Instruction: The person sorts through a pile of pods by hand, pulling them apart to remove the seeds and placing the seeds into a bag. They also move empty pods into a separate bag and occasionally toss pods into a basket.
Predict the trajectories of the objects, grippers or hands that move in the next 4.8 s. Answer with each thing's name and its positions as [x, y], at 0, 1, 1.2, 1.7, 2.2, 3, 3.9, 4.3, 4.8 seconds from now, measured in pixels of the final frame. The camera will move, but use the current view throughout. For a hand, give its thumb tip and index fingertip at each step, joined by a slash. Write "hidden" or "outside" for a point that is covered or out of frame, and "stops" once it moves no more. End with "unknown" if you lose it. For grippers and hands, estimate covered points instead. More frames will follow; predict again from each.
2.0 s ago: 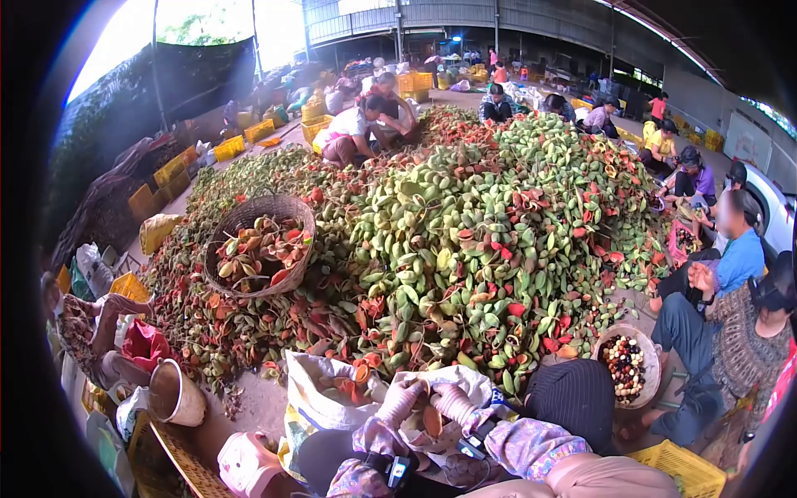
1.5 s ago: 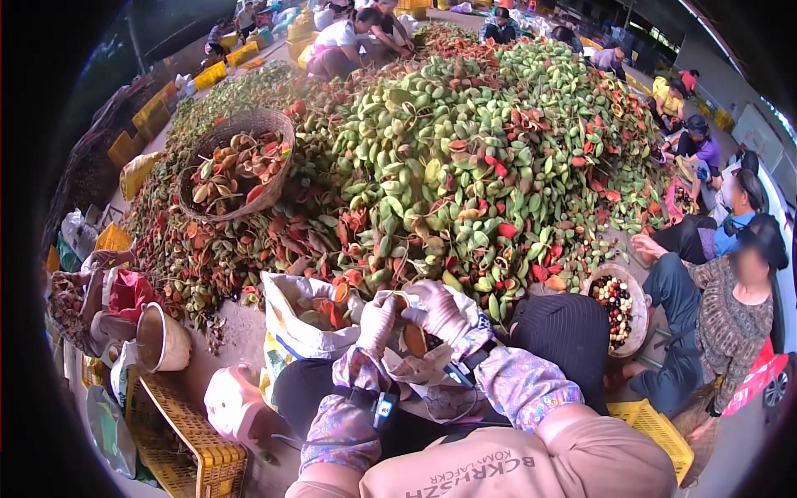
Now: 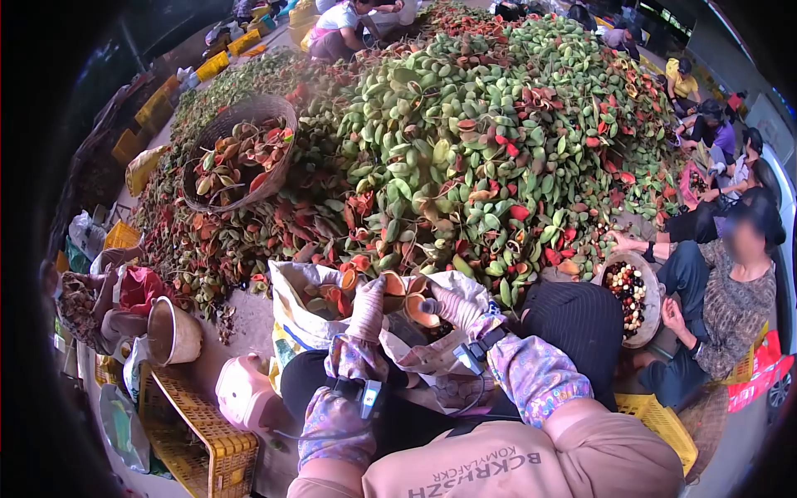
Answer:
white woven sack with blue and yellow print: [311, 311] [308, 331] [304, 339] [301, 344] [293, 326] [306, 301] [300, 306] stops
reddish pod: hidden hidden hidden hidden hidden hidden [351, 241] [389, 272] [425, 319]
left hand: [382, 276]/[390, 279] [302, 379]/[301, 377] [285, 391]/[282, 388] [261, 390]/[259, 385] [243, 379]/[241, 375] [283, 292]/[287, 277] [331, 243]/[335, 245] [395, 271]/[395, 269] [434, 316]/[433, 318]
right hand: [418, 302]/[417, 286] [339, 306]/[340, 306] [350, 299]/[352, 297] [340, 313]/[342, 303] [345, 273]/[343, 247] [412, 254]/[409, 258] [359, 245]/[359, 242] [401, 283]/[403, 273] [426, 330]/[429, 325]

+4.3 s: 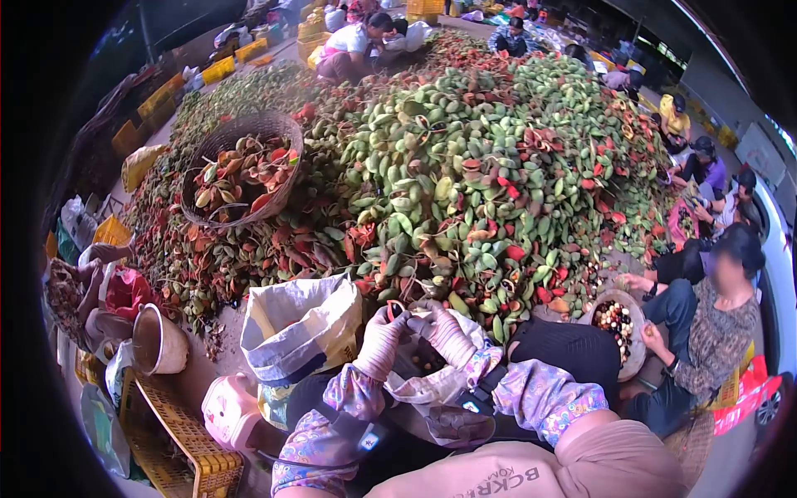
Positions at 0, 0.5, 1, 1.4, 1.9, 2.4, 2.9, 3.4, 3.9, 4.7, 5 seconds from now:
reddish pod: [397, 311] [426, 355] [415, 343] [432, 362] [424, 368] [417, 373] [416, 372] [422, 374] [423, 372] [420, 357] [416, 350]
left hand: [404, 311]/[403, 308] [437, 353]/[434, 355] [420, 340]/[410, 329] [436, 343]/[437, 342] [418, 336]/[425, 349] [413, 341]/[413, 354] [414, 341]/[412, 351] [422, 346]/[417, 356] [422, 351]/[419, 355] [419, 348]/[421, 337] [417, 350]/[418, 341]
right hand: [409, 323]/[411, 312] [427, 365]/[429, 360] [429, 345]/[423, 341] [434, 330]/[425, 336] [415, 356]/[413, 344] [417, 359]/[420, 349] [418, 359]/[408, 349] [423, 365]/[417, 357] [417, 359]/[420, 356] [426, 348]/[419, 345] [429, 345]/[420, 335]

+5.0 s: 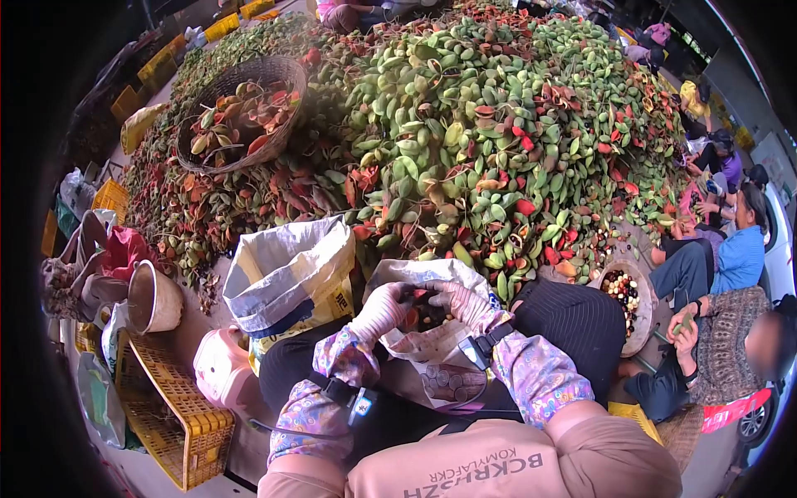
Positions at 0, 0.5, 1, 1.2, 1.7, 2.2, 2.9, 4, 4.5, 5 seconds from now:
white woven sack with blue and yellow print: [290, 281] [290, 281] [290, 281] [290, 281] [305, 275] [304, 283] stops
reddish pod: [415, 301] [415, 302] [317, 276] [280, 264] hidden hidden hidden hidden hidden hidden
yellow-green pod: hidden hidden hidden hidden [428, 233] [409, 229] [432, 303] hidden [301, 261] hidden
left hand: [416, 301]/[417, 291] [415, 297]/[420, 286] [296, 254]/[269, 233] [342, 279]/[319, 267] [381, 278]/[366, 252] [398, 247]/[395, 238] [432, 300]/[434, 288] [347, 236]/[340, 227] [367, 242]/[370, 238] [407, 261]/[419, 269]
right hand: [430, 296]/[420, 284] [420, 298]/[412, 286] [436, 274]/[431, 267] [444, 241]/[440, 235] [430, 243]/[434, 227] [417, 239]/[417, 239] [432, 290]/[425, 291] [433, 242]/[434, 239] [422, 266]/[426, 257] [417, 274]/[424, 265]

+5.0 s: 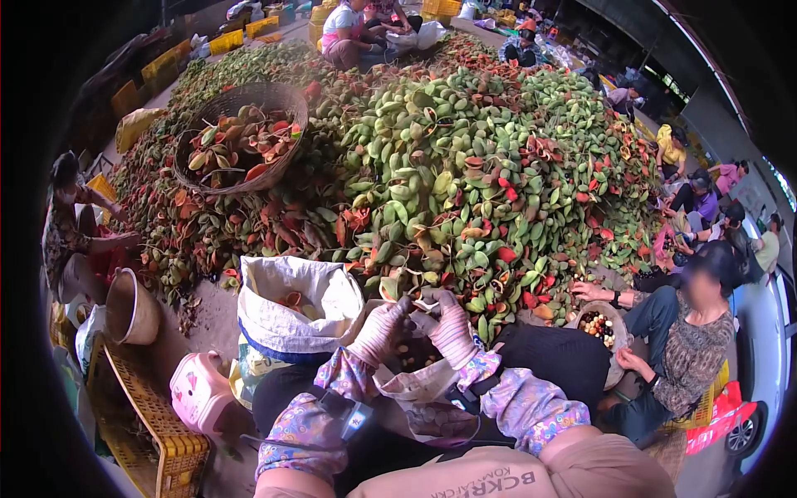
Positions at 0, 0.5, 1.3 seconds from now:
green pod with stem: [412, 308] [414, 306] [425, 323]
left hand: [405, 300]/[415, 309] [421, 324]/[424, 325] [435, 336]/[433, 322]
right hand: [415, 312]/[421, 305] [426, 317]/[420, 315] [421, 332]/[419, 323]

